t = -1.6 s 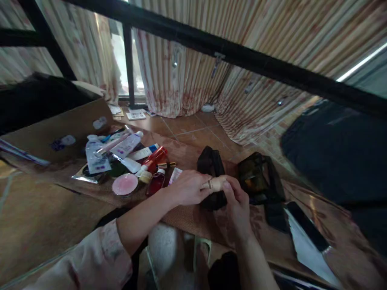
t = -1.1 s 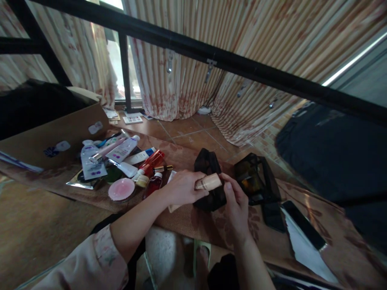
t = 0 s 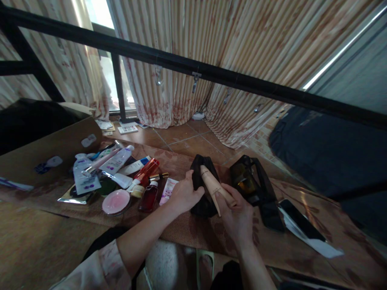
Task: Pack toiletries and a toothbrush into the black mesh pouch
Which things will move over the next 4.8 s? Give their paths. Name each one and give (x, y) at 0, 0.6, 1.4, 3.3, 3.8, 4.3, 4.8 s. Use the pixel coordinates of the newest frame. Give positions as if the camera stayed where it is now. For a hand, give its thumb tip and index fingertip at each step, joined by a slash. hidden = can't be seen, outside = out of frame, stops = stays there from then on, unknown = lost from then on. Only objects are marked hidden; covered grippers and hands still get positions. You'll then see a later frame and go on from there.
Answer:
beige cosmetic bottle: (215, 190) (204, 187) hidden (197, 191) hidden hidden hidden
left hand: (200, 187)/(193, 172) (194, 188)/(197, 175) (191, 174)/(190, 173) (182, 181)/(187, 171) (188, 181)/(188, 173) (187, 173)/(187, 169) (183, 174)/(186, 171)
right hand: (220, 192)/(221, 186) (211, 190)/(211, 187) (234, 188)/(231, 184) (226, 195)/(221, 184) (218, 193)/(216, 186) (214, 191)/(217, 186) (214, 191)/(216, 187)

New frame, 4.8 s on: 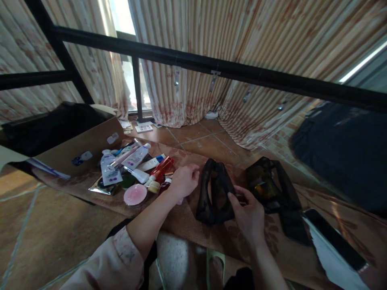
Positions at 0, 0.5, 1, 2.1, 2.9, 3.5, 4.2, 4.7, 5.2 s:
dark red bottle with white cap: (164, 186) (164, 186) (164, 186) (164, 186) (164, 186) (162, 202) (171, 188) (176, 183) (173, 183)
left hand: (197, 172)/(200, 169) (199, 176)/(201, 172) (200, 178)/(201, 175) (183, 171)/(189, 168) (178, 176)/(179, 179) (175, 202)/(173, 183) (178, 183)/(176, 177) (184, 180)/(180, 173) (173, 175)/(169, 173)

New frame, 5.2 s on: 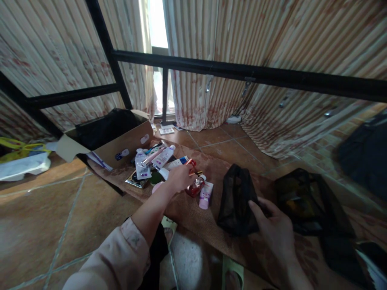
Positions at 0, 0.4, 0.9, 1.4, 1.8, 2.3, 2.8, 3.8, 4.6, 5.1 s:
black mesh pouch: (238, 201) (242, 204) (251, 210) (255, 209) (257, 204) (253, 201) (247, 200) (242, 200) stops
round pink compact: (158, 188) (163, 190) (169, 184) (235, 185) (250, 190) (243, 211) hidden hidden hidden hidden
left hand: (196, 176)/(193, 175) (167, 201)/(166, 183) (178, 186)/(174, 179) (233, 176)/(238, 178) (251, 189)/(245, 197) (253, 201)/(242, 200) (229, 189)/(231, 186) (213, 178)/(214, 179) (200, 173)/(197, 175) (204, 178)/(200, 177)
right hand: (251, 203)/(252, 201) (252, 203)/(251, 200) (255, 206)/(251, 200) (259, 208)/(255, 198) (263, 207)/(256, 196) (261, 205)/(255, 196) (257, 203)/(252, 201) stops

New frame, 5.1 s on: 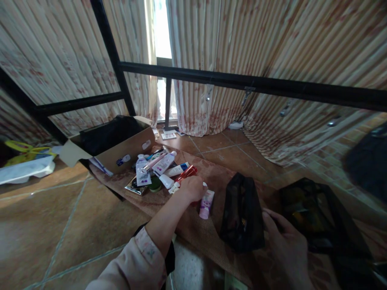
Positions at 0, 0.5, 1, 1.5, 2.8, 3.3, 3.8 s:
white and purple sachet: (164, 164) (164, 164) (164, 164) (165, 158) (260, 202) (258, 205) (284, 203)
left hand: (206, 186)/(201, 185) (186, 175)/(183, 175) (170, 166)/(166, 160) (171, 160)/(166, 160) (252, 197)/(254, 197) (254, 199)/(256, 201) (248, 202)/(239, 191)
right hand: (264, 214)/(261, 212) (262, 215)/(259, 213) (260, 214)/(258, 214) (264, 212)/(259, 211) (277, 206)/(272, 202) (278, 208)/(273, 203) (303, 209)/(308, 206)

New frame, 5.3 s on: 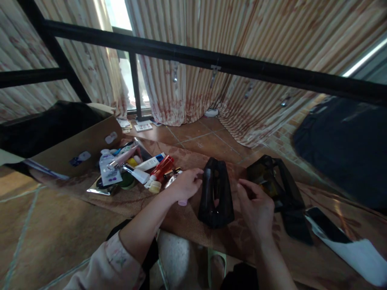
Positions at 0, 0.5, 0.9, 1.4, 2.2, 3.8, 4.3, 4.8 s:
small jar with yellow lid: (155, 187) (155, 187) (155, 187) (155, 187) hidden hidden hidden (165, 177)
left hand: (201, 180)/(206, 174) (194, 187)/(204, 178) (189, 182)/(200, 173) (205, 178)/(203, 176) (187, 178)/(183, 176) (158, 189)/(163, 187) (165, 191)/(166, 189) (173, 177)/(173, 175)
right hand: (239, 185)/(238, 182) (220, 193)/(227, 181) (228, 191)/(231, 181) (231, 192)/(230, 180) (228, 190)/(228, 184) (227, 191)/(228, 187) (227, 190)/(226, 185) (228, 189)/(225, 183)

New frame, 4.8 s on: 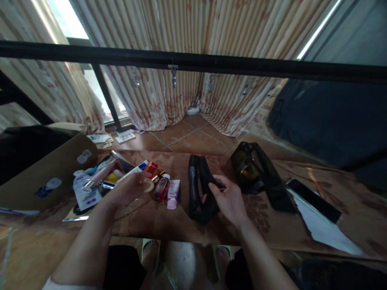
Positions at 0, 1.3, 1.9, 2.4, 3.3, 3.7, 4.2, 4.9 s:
black mesh pouch: (203, 190) (201, 191) (200, 196) (200, 196) (203, 188) (202, 189) (205, 181) (201, 185)
small jar with yellow lid: (148, 186) (194, 174) (199, 183) (202, 186) (201, 188) (203, 187) hidden hidden
left hand: (155, 184)/(156, 182) (200, 180)/(200, 172) (204, 191)/(204, 175) (204, 194)/(203, 175) (192, 187)/(193, 164) (198, 186)/(194, 174) (200, 181)/(203, 168) (197, 176)/(197, 171)
right hand: (211, 184)/(208, 178) (210, 182)/(208, 175) (200, 193)/(198, 173) (201, 191)/(204, 183) (213, 184)/(216, 171) (209, 182)/(209, 181) (212, 177)/(211, 174) (211, 180)/(215, 176)

